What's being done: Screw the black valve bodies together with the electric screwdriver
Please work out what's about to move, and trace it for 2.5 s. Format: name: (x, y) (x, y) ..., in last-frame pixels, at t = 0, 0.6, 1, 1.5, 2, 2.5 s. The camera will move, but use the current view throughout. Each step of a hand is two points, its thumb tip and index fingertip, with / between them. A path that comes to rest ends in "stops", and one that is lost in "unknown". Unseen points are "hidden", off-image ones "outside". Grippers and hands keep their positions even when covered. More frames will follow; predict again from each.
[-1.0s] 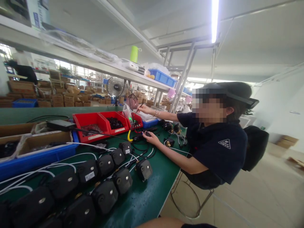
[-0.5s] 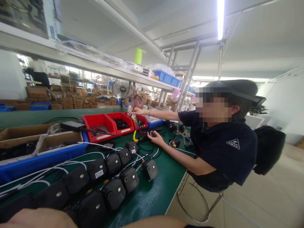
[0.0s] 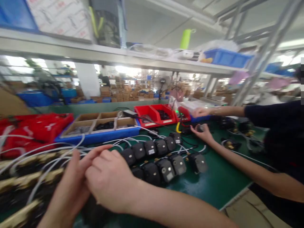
left hand: (90, 145)/(110, 149) (86, 191)/(93, 187) (73, 199)/(93, 187) (77, 210)/(88, 191) (83, 209)/(89, 187) (73, 210)/(86, 191)
right hand: (85, 178)/(91, 177) outside outside (80, 215)/(82, 214) (84, 216)/(86, 212) (82, 217)/(85, 215)

